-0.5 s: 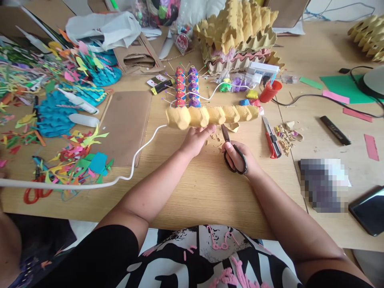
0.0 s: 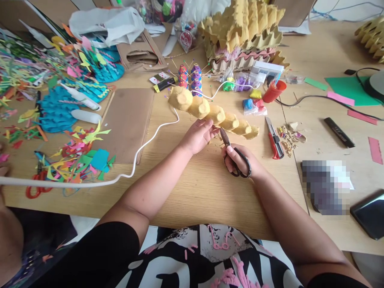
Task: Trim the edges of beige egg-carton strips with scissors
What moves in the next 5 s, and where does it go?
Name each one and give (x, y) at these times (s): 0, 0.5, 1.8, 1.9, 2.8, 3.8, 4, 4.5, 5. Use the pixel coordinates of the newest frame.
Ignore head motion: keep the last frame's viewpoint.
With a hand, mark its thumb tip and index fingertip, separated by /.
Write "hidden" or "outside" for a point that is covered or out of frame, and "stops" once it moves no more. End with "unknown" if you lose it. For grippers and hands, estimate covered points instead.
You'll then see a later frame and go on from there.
beige egg-carton strip: (215, 113) (216, 116) (215, 114) (215, 114) (215, 114) (200, 142) (203, 138) (213, 125) (212, 118)
black-handled scissors: (233, 153) (232, 154) (231, 153) (230, 153) (229, 151) (230, 161) (230, 159) (232, 152) (234, 149)
left hand: (214, 117)/(216, 116) (212, 120)/(216, 118) (214, 116)/(215, 119) (213, 116)/(215, 119) (214, 115)/(214, 117) (213, 120)/(211, 134) (211, 122)/(209, 129) (208, 114)/(213, 121) (204, 108)/(211, 115)
right hand: (225, 146)/(224, 157) (224, 146)/(222, 158) (220, 144)/(224, 157) (219, 145)/(224, 157) (215, 146)/(227, 159) (215, 162)/(231, 164) (217, 159)/(232, 164) (225, 149)/(227, 158) (221, 149)/(226, 153)

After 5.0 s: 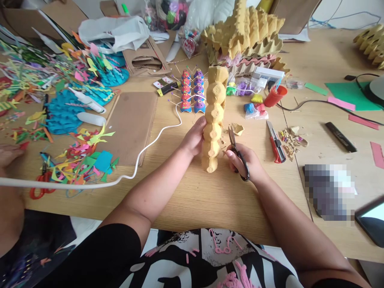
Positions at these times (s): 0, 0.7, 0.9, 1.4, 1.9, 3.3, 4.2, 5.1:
beige egg-carton strip: (214, 122) (218, 126) (218, 126) (214, 123) (218, 126) (217, 128) (219, 129) (216, 129)
black-handled scissors: (236, 153) (236, 156) (235, 156) (236, 155) (236, 156) (237, 155) (238, 157) (243, 147)
left hand: (207, 112)/(213, 119) (211, 117)/(216, 125) (210, 117)/(215, 124) (206, 115)/(214, 120) (212, 117)/(214, 126) (212, 117)/(215, 123) (215, 119)/(213, 127) (212, 120)/(218, 124)
right hand: (223, 152)/(228, 157) (221, 152)/(230, 160) (221, 150)/(231, 160) (221, 152)/(232, 160) (220, 151)/(235, 160) (222, 152)/(234, 161) (222, 151)/(237, 161) (229, 143)/(235, 153)

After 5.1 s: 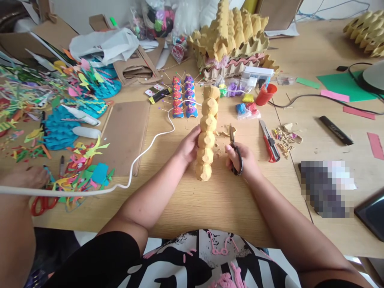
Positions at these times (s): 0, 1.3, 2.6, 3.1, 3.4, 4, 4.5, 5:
beige egg-carton strip: (208, 133) (212, 135) (216, 137) (214, 146) (207, 147) (206, 147) (206, 148) (201, 150)
black-handled scissors: (235, 150) (237, 144) (238, 129) (234, 132) (232, 132) (232, 149) stops
left hand: (202, 124)/(209, 127) (206, 127)/(213, 128) (210, 129)/(213, 132) (209, 127)/(212, 127) (203, 124)/(206, 127) (202, 124)/(205, 127) stops
right hand: (220, 147)/(228, 155) (220, 147)/(229, 144) (222, 131)/(227, 128) (220, 134)/(221, 132) (220, 128)/(224, 136) (213, 148)/(232, 155) (214, 148)/(232, 155) (212, 148)/(229, 155)

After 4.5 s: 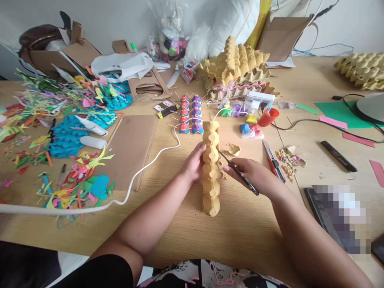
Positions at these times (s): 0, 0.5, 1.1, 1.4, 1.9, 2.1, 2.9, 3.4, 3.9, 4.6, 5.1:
beige egg-carton strip: (211, 166) (206, 169) (208, 172) (206, 172) (207, 171) (212, 171) (211, 174) (210, 175) (203, 174) (199, 169) (196, 168)
black-handled scissors: (238, 171) (236, 171) (237, 173) (232, 175) (231, 176) (237, 175) (235, 175) (232, 175) (235, 174) (233, 172) (231, 178)
left hand: (208, 143)/(209, 145) (206, 143)/(207, 147) (210, 147)/(208, 148) (206, 146)/(206, 145) (206, 146)/(206, 148) (211, 146)/(210, 147) (212, 145)/(209, 152) (212, 145)/(209, 151) (207, 142)/(202, 151) (200, 138)/(201, 148) (198, 138)/(200, 147)
right hand: (220, 168)/(237, 176) (218, 169)/(234, 176) (218, 167)/(233, 177) (215, 171)/(232, 178) (217, 171)/(231, 179) (219, 170)/(234, 176) (216, 172)/(231, 178) (217, 171)/(229, 178) (223, 169)/(229, 181) (220, 174)/(227, 179) (220, 189)/(226, 183)

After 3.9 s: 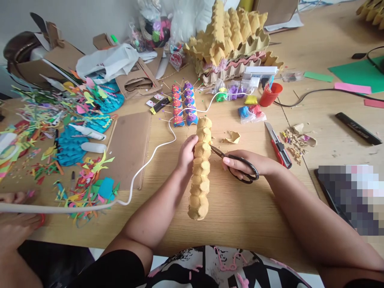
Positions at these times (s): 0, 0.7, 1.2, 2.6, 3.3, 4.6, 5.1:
beige egg-carton strip: (201, 166) (197, 161) (194, 161) (189, 174) (191, 173) (212, 160) (212, 164)
black-handled scissors: (233, 163) (231, 161) (230, 168) (243, 172) (244, 169) (243, 157) (237, 141)
left hand: (200, 133)/(198, 143) (194, 129)/(197, 140) (192, 130)/(195, 138) (213, 151)/(211, 158) (212, 149)/(214, 154) (205, 137)/(209, 136) (209, 139)/(211, 142)
right hand: (218, 160)/(229, 171) (216, 166)/(227, 169) (217, 181)/(226, 173) (228, 183)/(240, 180) (228, 180)/(242, 178) (236, 159)/(236, 165) (219, 152)/(227, 140)

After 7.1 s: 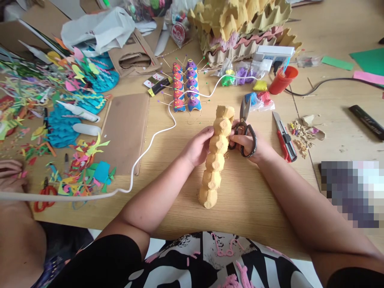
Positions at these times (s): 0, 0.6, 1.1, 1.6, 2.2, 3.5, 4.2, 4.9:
beige egg-carton strip: (217, 155) (209, 150) (208, 154) (205, 156) (206, 156) (207, 156) (215, 160) (216, 159)
black-handled scissors: (244, 127) (241, 130) (242, 136) (242, 146) (243, 146) (239, 145) (245, 146) (242, 146)
left hand: (217, 127)/(220, 132) (207, 124)/(213, 123) (208, 120)/(211, 130) (205, 123)/(208, 130) (208, 124)/(209, 129) (205, 120)/(210, 128) (218, 126)/(211, 134) (219, 127)/(214, 132)
right hand: (225, 137)/(232, 128) (226, 140)/(230, 130) (224, 144)/(234, 140) (222, 144)/(239, 152) (219, 145)/(238, 154) (217, 144)/(234, 151) (221, 146)/(238, 151) (221, 144)/(239, 150)

